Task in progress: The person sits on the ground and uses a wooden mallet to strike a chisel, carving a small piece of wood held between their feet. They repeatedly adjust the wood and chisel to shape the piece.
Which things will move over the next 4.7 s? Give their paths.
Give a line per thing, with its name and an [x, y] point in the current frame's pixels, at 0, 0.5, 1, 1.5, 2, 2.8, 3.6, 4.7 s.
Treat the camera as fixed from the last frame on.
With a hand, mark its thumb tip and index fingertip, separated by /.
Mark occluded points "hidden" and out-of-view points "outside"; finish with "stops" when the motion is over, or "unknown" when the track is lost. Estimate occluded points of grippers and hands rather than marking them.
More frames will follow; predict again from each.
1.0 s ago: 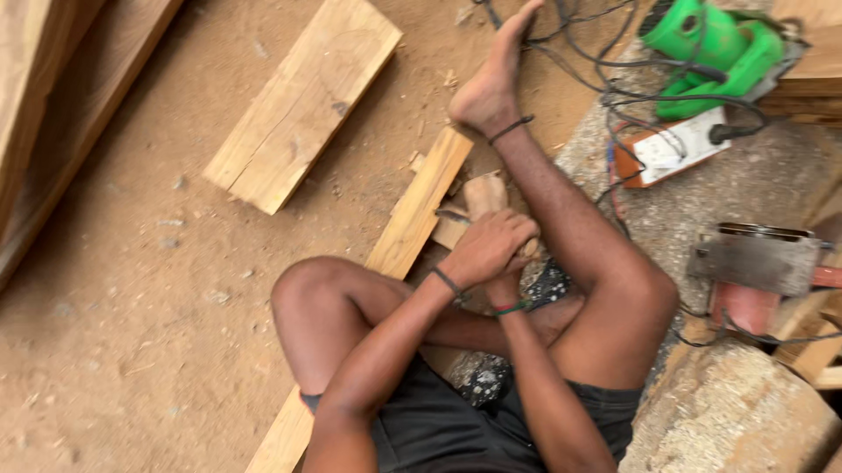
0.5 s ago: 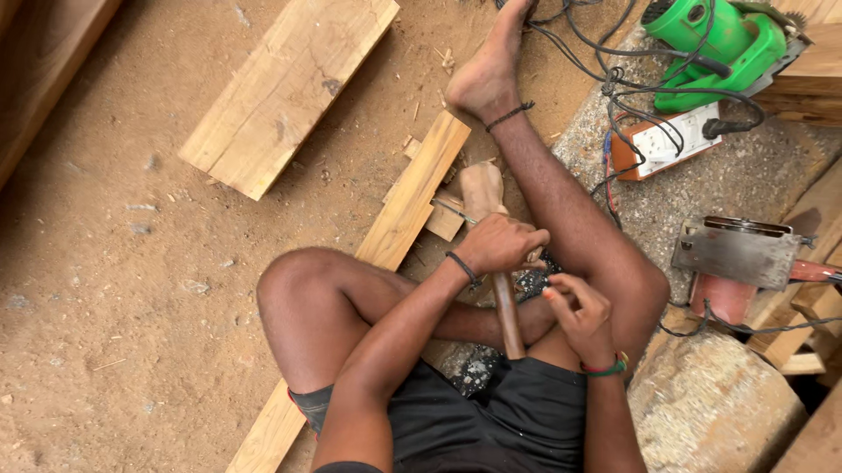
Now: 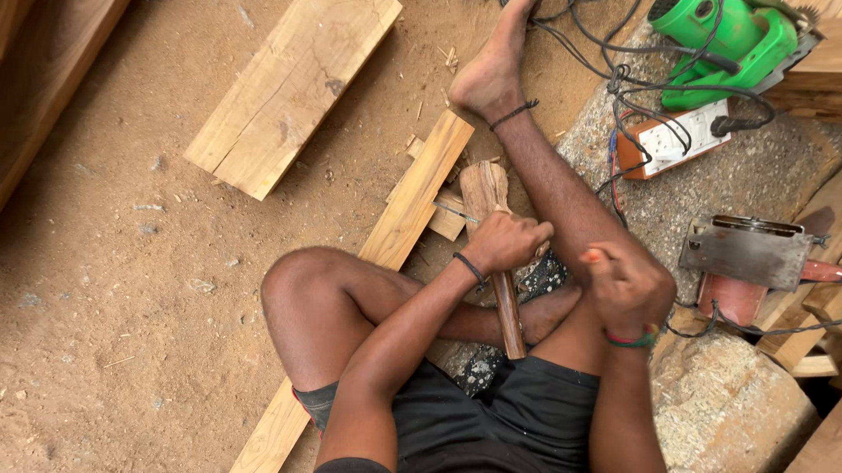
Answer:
wooden mallet: [489, 223] [489, 223] [489, 223] [489, 223] [489, 223] [502, 254] [516, 299] [580, 298]
wood-handled chisel: [510, 234] [519, 231] [495, 235] [349, 194] [418, 194] [442, 187] [436, 166] [474, 227]
left hand: [542, 242]/[534, 238] [543, 244]/[538, 235] [522, 238]/[505, 224] [376, 178]/[361, 182] [454, 193]/[436, 192] [466, 201]/[452, 181] [460, 175]/[442, 167] [480, 254]/[484, 235]
right hand: [466, 56]/outside [540, 147]/[546, 120] [591, 216]/[572, 194] [421, 187]/[423, 163] [466, 181]/[470, 174] [496, 274]/[511, 266] [486, 329]/[485, 325] [530, 327]/[532, 320]

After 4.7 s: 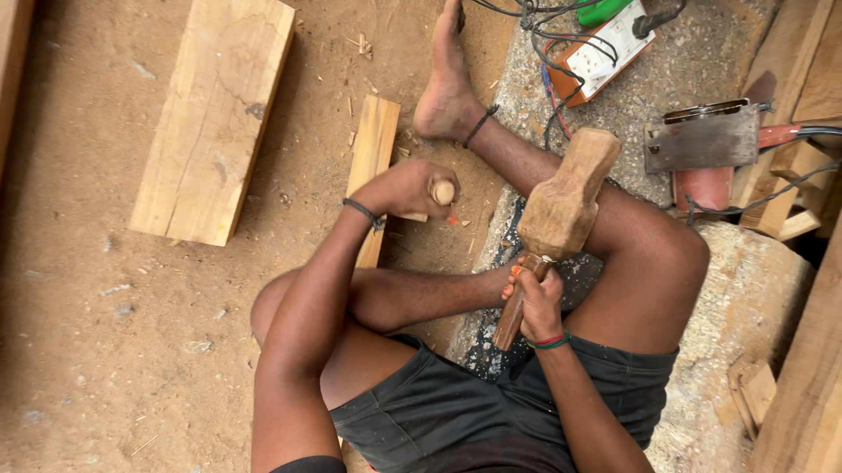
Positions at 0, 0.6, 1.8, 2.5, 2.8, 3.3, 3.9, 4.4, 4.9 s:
wooden mallet: [555, 223] [549, 226] [682, 249] [634, 222] [573, 188] [567, 177] [605, 160] [488, 203] [472, 212]
wood-handled chisel: [434, 193] [431, 160] [434, 166] [428, 172] [430, 177] [422, 172] [419, 181] hidden hidden
left hand: [449, 216]/[446, 197] [455, 182]/[444, 166] [458, 188]/[447, 172] [452, 194]/[441, 179] [452, 198]/[451, 173] [445, 194]/[430, 178] [444, 203]/[427, 187] [432, 197]/[435, 172] [429, 210]/[432, 172]
right hand: [520, 268]/[520, 260] [516, 271]/[516, 265] [601, 244]/[609, 247] [553, 260]/[591, 237] [526, 241]/[543, 229] [524, 245]/[545, 233] [541, 231]/[552, 224] [500, 249]/[525, 227] [487, 252]/[509, 226]

